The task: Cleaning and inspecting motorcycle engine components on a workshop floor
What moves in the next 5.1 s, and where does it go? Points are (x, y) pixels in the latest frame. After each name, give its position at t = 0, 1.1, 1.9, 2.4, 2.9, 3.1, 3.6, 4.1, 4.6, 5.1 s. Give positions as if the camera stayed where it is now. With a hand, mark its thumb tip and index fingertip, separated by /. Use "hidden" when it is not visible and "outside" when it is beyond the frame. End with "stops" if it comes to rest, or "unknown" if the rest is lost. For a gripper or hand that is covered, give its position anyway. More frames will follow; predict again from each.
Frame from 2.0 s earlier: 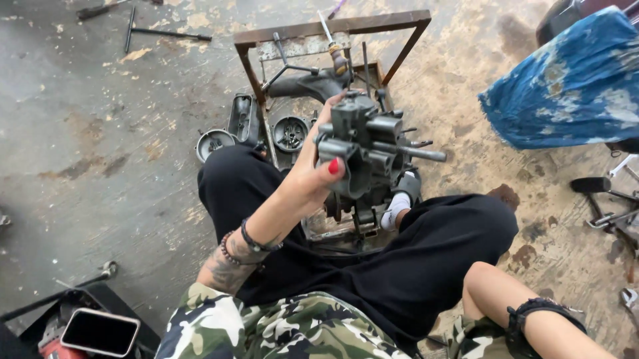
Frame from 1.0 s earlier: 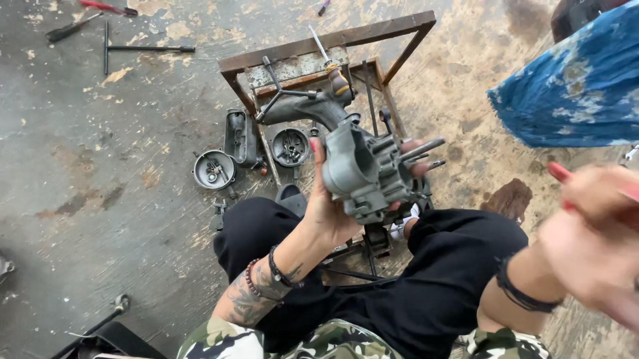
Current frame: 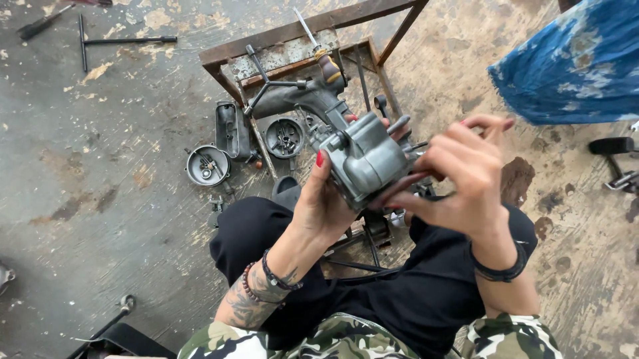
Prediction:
grey metal carburetor: (365, 160) (321, 166) (318, 170) (320, 168) (316, 154) (303, 155) (308, 147) (310, 142) stops
red-handled cleaning brush: (434, 166) (388, 170) (391, 164) (403, 148) (366, 185) (359, 186) (363, 173) (360, 173) (362, 177) (359, 181)
left hand: (322, 151)/(358, 120) (270, 143)/(306, 140) (266, 140)/(297, 147) (266, 139)/(307, 142) (253, 149)/(290, 130) (246, 162)/(270, 160) (257, 144)/(278, 145) (252, 141)/(279, 141) (259, 143)/(285, 142) (260, 144)/(288, 143)
right hand: (389, 200)/(424, 175) (343, 207)/(377, 179) (343, 199)/(382, 172) (355, 187)/(388, 159) (355, 188)/(361, 177) (349, 187)/(355, 185) (356, 182)/(358, 179) (353, 184)/(359, 183) stops

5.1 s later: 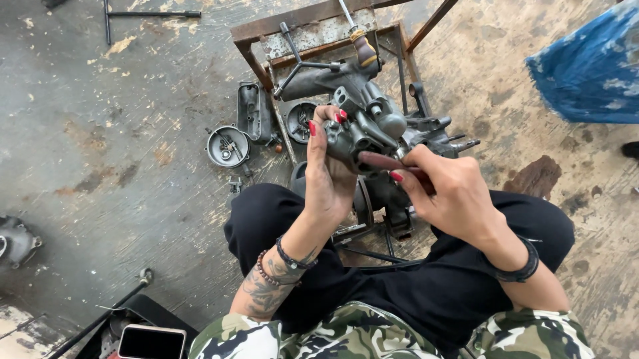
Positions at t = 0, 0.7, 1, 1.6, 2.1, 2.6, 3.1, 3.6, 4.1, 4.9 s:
grey metal carburetor: (364, 129) (365, 128) (368, 131) (369, 130) (391, 146) (403, 155) (419, 164) (410, 174) (406, 168) (392, 166)
red-handled cleaning brush: (402, 169) (401, 173) (408, 169) (414, 161) (440, 137) (464, 142) (513, 153) (479, 160) (498, 147) (453, 181)
left hand: (311, 124)/(336, 125) (310, 125)/(335, 124) (317, 124)/(338, 124) (317, 124)/(339, 125) (340, 128)/(365, 129) (332, 128)/(375, 96) (359, 165)/(403, 125) (357, 163)/(405, 145) (360, 153)/(391, 146) (346, 146)/(399, 135)
right hand: (397, 177)/(403, 175) (396, 178)/(403, 178) (404, 172)/(411, 171) (404, 160)/(413, 158) (385, 159)/(402, 106) (417, 147)/(429, 123) (459, 155)/(450, 125) (450, 168)/(443, 151) (492, 161)/(495, 128) (452, 179)/(450, 172)

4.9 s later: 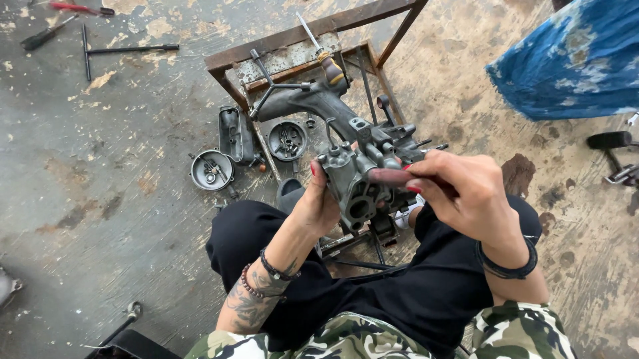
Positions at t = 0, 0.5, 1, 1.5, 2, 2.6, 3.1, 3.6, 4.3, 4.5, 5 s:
grey metal carburetor: (363, 173) (364, 175) (355, 171) (357, 167) (354, 167) (351, 169) (356, 167) (352, 171) (355, 164) stops
red-handled cleaning brush: (414, 181) (415, 188) (439, 173) (448, 170) (423, 184) (434, 182) (447, 168) (421, 192) (446, 170) (428, 183) (434, 179)
left hand: (317, 157)/(368, 143) (316, 159)/(367, 142) (306, 149)/(355, 148) (307, 147)/(358, 146) (308, 148)/(354, 149) (305, 153)/(347, 148) (305, 154)/(355, 145) (302, 160)/(349, 142) (306, 157)/(383, 147) (304, 157)/(381, 148) (312, 169)/(355, 128)
right hand: (413, 179)/(411, 172) (411, 183)/(410, 180) (400, 186)/(420, 177) (386, 195)/(421, 182) (371, 207)/(410, 191) (379, 203)/(415, 186) (388, 194)/(423, 180) (375, 221)/(406, 196) (386, 209)/(418, 188) (380, 215)/(408, 190) (381, 198)/(415, 185)

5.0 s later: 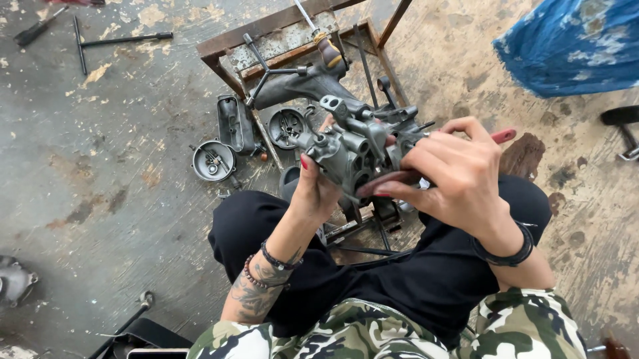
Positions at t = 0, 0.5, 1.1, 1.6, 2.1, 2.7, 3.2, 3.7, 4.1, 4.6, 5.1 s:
grey metal carburetor: (349, 150) (328, 140) (324, 145) (322, 138) (323, 136) (334, 142) (333, 144) (333, 144) (345, 144) (346, 134) (344, 138)
red-handled cleaning brush: (431, 166) (429, 170) (413, 182) (415, 154) (430, 169) (421, 159) (416, 163) (413, 171) (414, 177) (443, 140) (436, 146)
left hand: (304, 160)/(349, 114) (316, 187)/(315, 99) (308, 172)/(321, 105) (301, 173)/(301, 108) (307, 168)/(318, 97) (298, 167)/(342, 106) (292, 168)/(334, 104) (286, 165)/(331, 105) (290, 139)/(346, 111) (318, 149)/(319, 107) (328, 157)/(313, 114)
right hand: (376, 188)/(413, 172) (394, 174)/(406, 167) (407, 168)/(405, 171) (396, 161)/(407, 154) (395, 174)/(407, 169) (405, 163)/(420, 156) (399, 168)/(418, 164) (398, 173)/(415, 170) (394, 184)/(406, 172) (403, 149)/(415, 151) (399, 158)/(413, 158)

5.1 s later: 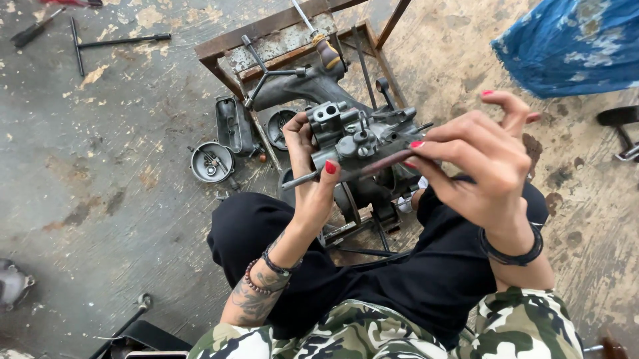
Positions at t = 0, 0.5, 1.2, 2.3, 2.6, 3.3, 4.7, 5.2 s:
grey metal carburetor: (343, 140) (344, 142) (335, 144) (318, 143) (333, 142) (352, 155) (348, 154) (346, 154)
red-handled cleaning brush: (434, 148) (433, 149) (405, 167) (386, 179) (403, 147) (424, 133) (447, 144) (435, 155)
left hand: (328, 159)/(312, 116) (297, 145)/(316, 109) (290, 144)/(304, 111) (265, 146)/(283, 112) (283, 135)/(312, 112) (308, 133)/(345, 119) (302, 142)/(327, 117) (304, 137)/(325, 118)
right hand: (398, 160)/(412, 159) (391, 161)/(404, 159) (385, 170)/(395, 166) (368, 186)/(370, 181) (391, 148)/(387, 143) (408, 146)/(406, 141) (375, 165)/(409, 155) (373, 170)/(404, 161)

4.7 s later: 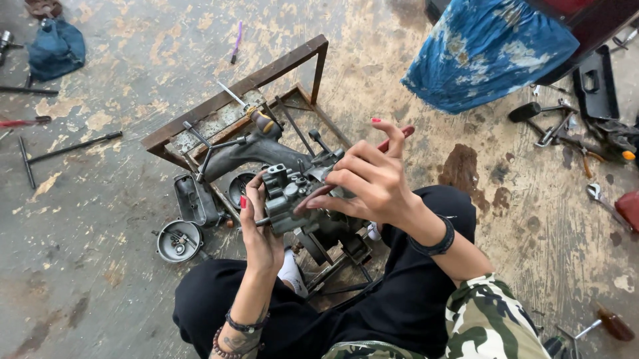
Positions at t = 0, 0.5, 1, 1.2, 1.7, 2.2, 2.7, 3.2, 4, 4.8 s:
grey metal carburetor: (290, 199) (289, 199) (280, 198) (275, 191) (273, 188) (278, 189) (277, 190) (278, 190) (280, 188) (276, 191)
red-handled cleaning brush: (351, 173) (345, 183) (327, 181) (302, 197) (285, 206) (300, 192) (317, 204) (311, 213) (317, 213) (341, 192)
left hand: (243, 199)/(264, 173) (246, 194)/(264, 173) (232, 195)/(251, 172) (229, 192)/(246, 170) (226, 193)/(240, 172) (225, 193)/(249, 167) (226, 194)/(251, 168) (228, 196)/(252, 169) (231, 195)/(253, 170) (225, 200)/(251, 171)
right hand: (300, 204)/(326, 188) (299, 208)/(323, 194) (318, 196)/(313, 178) (316, 200)/(299, 191) (306, 206)/(287, 202) (311, 195)/(294, 196) (312, 209)/(294, 211) (314, 215)/(292, 215) (314, 213)/(299, 217) (318, 198)/(306, 199)

